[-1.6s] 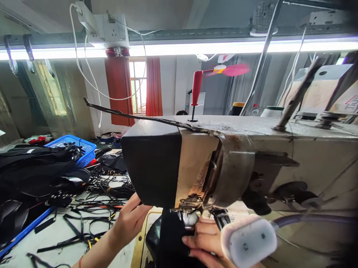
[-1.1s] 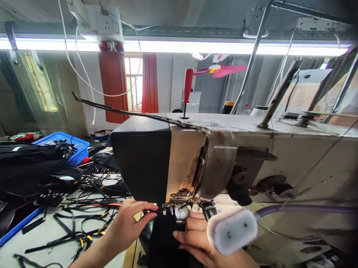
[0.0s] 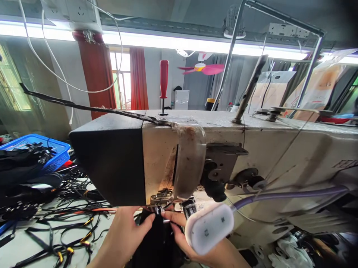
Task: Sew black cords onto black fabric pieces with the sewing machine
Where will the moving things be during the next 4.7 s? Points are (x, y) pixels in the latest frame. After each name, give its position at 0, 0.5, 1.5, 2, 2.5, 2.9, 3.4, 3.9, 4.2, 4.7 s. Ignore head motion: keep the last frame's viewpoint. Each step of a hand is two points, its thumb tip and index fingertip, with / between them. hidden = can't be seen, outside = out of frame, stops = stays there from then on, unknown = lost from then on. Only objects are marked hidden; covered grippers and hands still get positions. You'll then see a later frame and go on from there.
black fabric piece: (157, 246) (162, 245) (162, 239) (161, 241) (157, 252) (152, 254) (154, 251) (150, 251) (154, 249) (151, 243)
black cord with gold slider: hidden hidden hidden hidden hidden (74, 249) (96, 237) (142, 214) (144, 209) (143, 212)
left hand: (151, 214)/(154, 213) (143, 233)/(158, 229) (147, 229)/(159, 229) (143, 226)/(158, 222) (145, 222)/(155, 221) (79, 235)/(67, 242) (88, 236)/(92, 244) (143, 222)/(145, 218) (149, 214)/(151, 212) (151, 212)/(154, 216)
right hand: (177, 229)/(164, 213) (178, 225)/(165, 213) (172, 232)/(169, 217) (171, 230)/(168, 216) (163, 236)/(164, 229) (161, 231)/(158, 231) (162, 231)/(158, 233) (166, 234)/(161, 238) (175, 231)/(169, 224) (170, 230)/(165, 223)

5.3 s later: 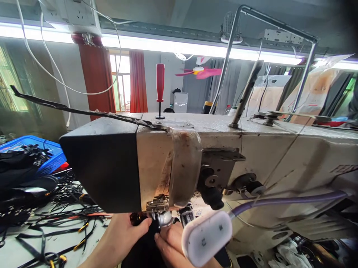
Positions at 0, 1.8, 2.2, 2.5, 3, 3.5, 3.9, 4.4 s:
black fabric piece: (145, 250) (140, 252) (139, 257) (139, 257) (144, 259) (146, 252) (147, 250) (155, 249)
black cord with gold slider: hidden outside outside outside (145, 216) (150, 221) (155, 223) hidden
left hand: (151, 215)/(154, 219) outside outside outside (142, 221)/(143, 218) (148, 221)/(145, 220) (152, 218)/(153, 217) (140, 235)/(151, 232)
right hand: (164, 242)/(154, 238) (160, 233)/(154, 232) (158, 233)/(153, 233) (159, 234)/(152, 233) (164, 236)/(157, 228) (180, 229)/(166, 224) (173, 234)/(159, 224) (166, 239)/(159, 229)

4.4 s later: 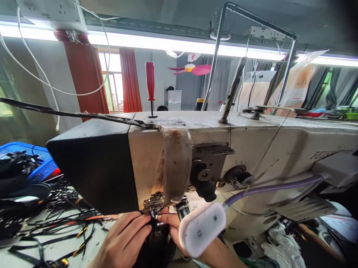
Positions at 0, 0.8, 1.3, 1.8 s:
left hand: (140, 234)/(151, 230) (144, 230)/(152, 229) stops

